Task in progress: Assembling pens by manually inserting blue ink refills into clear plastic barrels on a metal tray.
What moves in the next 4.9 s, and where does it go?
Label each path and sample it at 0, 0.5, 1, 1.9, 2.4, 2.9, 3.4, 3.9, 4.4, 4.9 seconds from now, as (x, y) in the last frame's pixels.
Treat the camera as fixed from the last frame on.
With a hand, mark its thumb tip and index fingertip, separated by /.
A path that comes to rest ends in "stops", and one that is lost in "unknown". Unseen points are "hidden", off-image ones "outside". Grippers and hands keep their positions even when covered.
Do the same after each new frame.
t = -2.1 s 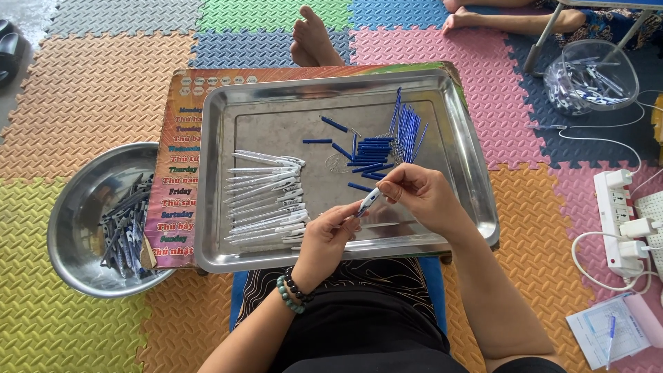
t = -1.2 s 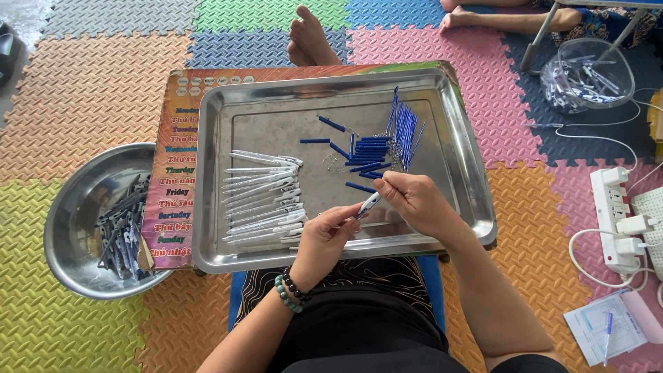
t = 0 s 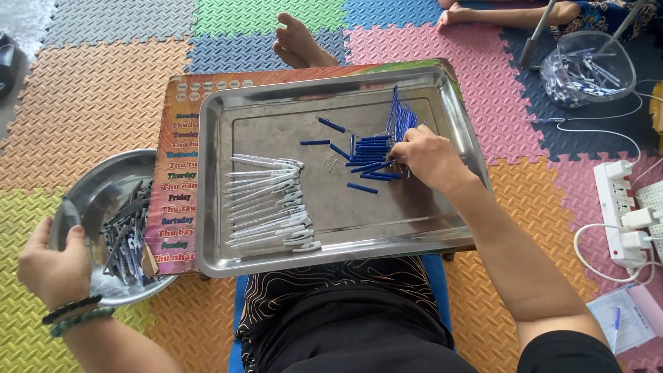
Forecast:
clear pen barrel with white clip: hidden hidden (267, 172) (357, 207) (361, 205) (361, 207) (340, 192) (353, 195) (359, 200) (348, 197)
short blue pen tube: (363, 189) (363, 189) (363, 189) (363, 189) (363, 189) (363, 189) (356, 185) (395, 168) (377, 174) (417, 199)
left hand: (77, 233)/(45, 222) (260, 194)/(269, 177) (256, 196)/(261, 178) (361, 223)/(360, 193) (359, 217)/(364, 195) (361, 219)/(366, 197) (343, 206)/(330, 174) (351, 211)/(351, 183) (353, 216)/(356, 187) (352, 213)/(342, 180)
right hand: (397, 157)/(393, 155) (396, 173)/(402, 167) (399, 174)/(394, 172) (396, 187)/(394, 177) (376, 188)/(377, 177) (372, 196)/(371, 189) (369, 192)/(371, 187) (388, 174)/(387, 164) (391, 162)/(385, 147) (407, 186)/(405, 179)

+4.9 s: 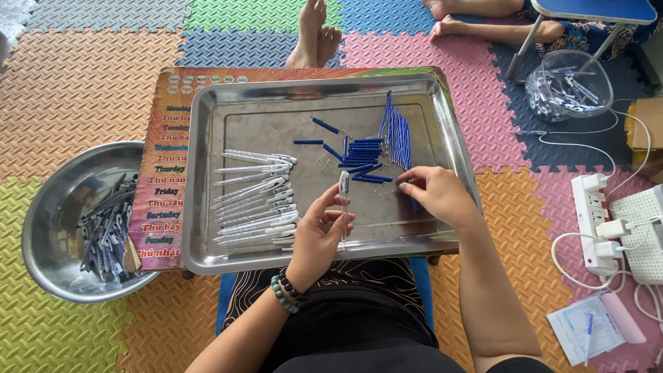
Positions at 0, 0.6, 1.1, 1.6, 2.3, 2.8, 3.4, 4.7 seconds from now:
clear pen barrel with white clip: (344, 199) (346, 199) (355, 206) (353, 206) (356, 204) (358, 205) (360, 206) (344, 201)
short blue pen tube: (412, 202) (403, 202) (403, 202) (403, 202) (385, 174) (375, 176) (370, 182) (346, 190)
thin blue ink refill: hidden (410, 168) (383, 152) (351, 212) (354, 212) (355, 213) (356, 213) (343, 210)
left hand: (348, 214)/(339, 181) (351, 217)/(343, 186) (357, 221)/(353, 193) (356, 219)/(352, 192) (359, 222)/(356, 195) (359, 222)/(357, 195) (359, 223)/(358, 196) (345, 221)/(337, 186)
right hand: (403, 189)/(401, 182) (406, 159)/(407, 156) (386, 151)/(389, 139) (383, 170)/(383, 161) (388, 168)/(389, 153) (381, 174)/(381, 158) (375, 182)/(370, 170) (397, 159)/(397, 154)

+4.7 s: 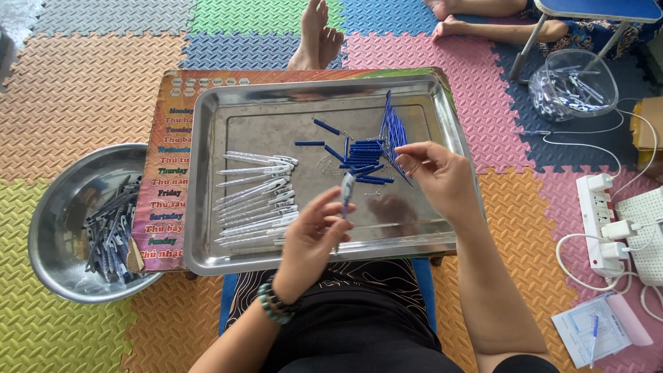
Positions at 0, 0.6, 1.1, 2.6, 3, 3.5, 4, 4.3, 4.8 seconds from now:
clear pen barrel with white clip: (345, 201) (70, 200) hidden hidden hidden hidden hidden hidden hidden
clear pen barrel with white clip: hidden hidden (263, 186) (347, 212) (348, 211) (350, 212) (346, 210) (342, 207) (350, 208)
short blue pen tube: (347, 190) (69, 189) hidden hidden hidden hidden hidden hidden hidden
thin blue ink refill: (344, 209) (71, 207) hidden hidden hidden hidden hidden hidden hidden
thin blue ink refill: hidden hidden hidden (397, 166) (385, 134) (372, 159) (344, 217) (341, 215) (347, 215)
left hand: (346, 220)/(338, 186) (73, 225)/(61, 204) (253, 194)/(259, 181) (342, 218)/(351, 202) (345, 221)/(350, 196) (346, 223)/(352, 198) (343, 221)/(348, 197) (340, 220)/(343, 190) (344, 220)/(352, 194)
right hand: (398, 159)/(398, 153) (374, 195)/(372, 189) (376, 190)/(374, 185) (393, 153)/(393, 150) (385, 141)/(386, 140) (377, 159)/(378, 151) (386, 178)/(386, 177) (390, 176)/(390, 173) (387, 161)/(383, 162)

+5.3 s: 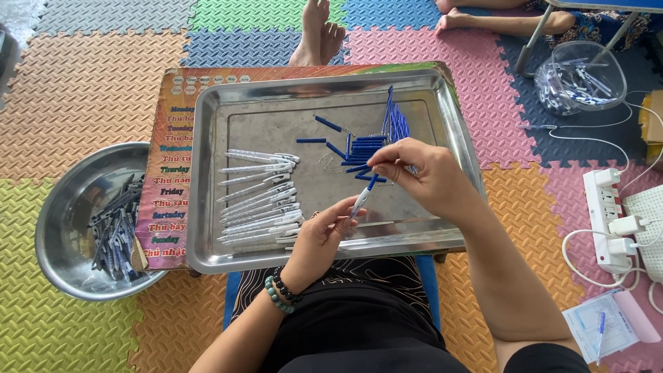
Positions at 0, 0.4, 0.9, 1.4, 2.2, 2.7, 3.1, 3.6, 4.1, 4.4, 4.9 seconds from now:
clear pen barrel with white clip: (356, 208) (355, 208) (355, 209) (352, 210) (351, 207) (349, 208) (350, 205) (265, 191) hidden hidden hidden
clear pen barrel with white clip: hidden hidden hidden hidden hidden hidden hidden hidden hidden (266, 185) (316, 184)
short blue pen tube: (373, 181) (367, 179) (368, 177) (362, 182) (357, 188) (354, 194) (354, 192) hidden hidden hidden hidden
left hand: (347, 218)/(358, 194) (347, 219)/(356, 192) (348, 221)/(356, 194) (347, 222)/(354, 195) (346, 220)/(353, 197) (344, 218)/(351, 193) (346, 220)/(350, 192) (273, 194)/(275, 173) (110, 195)/(86, 175) (261, 196)/(263, 188) (312, 199)/(312, 183)
right hand: (378, 165)/(374, 163) (376, 169)/(372, 160) (378, 168)/(368, 164) (373, 173)/(360, 168) (365, 181)/(358, 179) (363, 181)/(361, 182) (386, 157)/(382, 151) (387, 184)/(389, 183) (390, 179)/(385, 169) (388, 177)/(383, 174) (375, 169)/(376, 159)

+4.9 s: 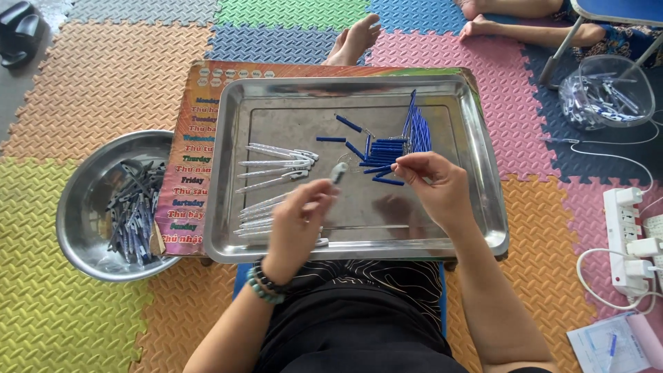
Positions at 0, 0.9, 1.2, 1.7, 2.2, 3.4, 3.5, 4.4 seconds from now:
clear pen barrel with white clip: (335, 182) (370, 202) (358, 193) (357, 192) (364, 197) (371, 202) (372, 201) (363, 194)
thin blue ink refill: hidden hidden hidden (424, 153) (422, 154) (409, 151) (405, 153) (361, 203)
left hand: (331, 197)/(331, 181) (367, 216)/(372, 199) (356, 208)/(357, 183) (360, 214)/(356, 186) (362, 217)/(364, 192) (362, 216)/(370, 196) (363, 218)/(370, 196) (359, 213)/(362, 187)
right hand: (395, 171)/(396, 160) (393, 184)/(392, 179) (416, 165)/(416, 164) (427, 156)/(429, 156) (425, 155)/(428, 156) (393, 178)/(391, 168) (389, 182)/(389, 170) (400, 177)/(400, 166)

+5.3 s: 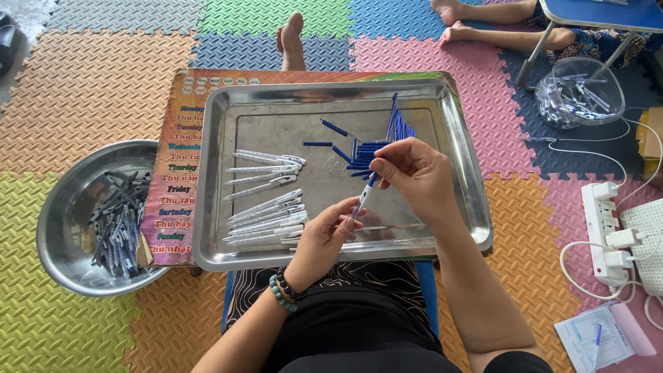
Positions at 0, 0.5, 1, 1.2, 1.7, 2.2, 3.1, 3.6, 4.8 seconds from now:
clear pen barrel with white clip: (359, 206) (356, 204) (357, 203) (357, 203) (357, 203) (356, 204) (310, 187) (71, 202) hidden
clear pen barrel with white clip: (261, 188) (261, 188) (261, 188) (261, 188) (261, 188) (261, 188) (261, 188) (261, 188) (352, 206)
short blue pen tube: (373, 177) (369, 172) (367, 175) (367, 174) (366, 178) (360, 191) (312, 173) (69, 188) hidden
thin blue ink refill: (355, 213) (353, 213) (354, 214) (354, 214) (353, 214) (353, 214) (309, 201) (72, 210) hidden
left hand: (350, 222)/(358, 195) (348, 221)/(357, 195) (348, 220)/(356, 195) (347, 221)/(356, 195) (347, 221)/(357, 196) (347, 221)/(357, 196) (302, 213)/(303, 180) (81, 218)/(53, 203) (353, 220)/(356, 196)
right hand: (377, 163)/(377, 156) (374, 161)/(374, 150) (371, 169)/(367, 162) (374, 167)/(368, 165) (373, 174)/(365, 171) (370, 178)/(367, 178) (404, 161)/(404, 160) (397, 172)/(401, 171) (377, 166)/(382, 155)

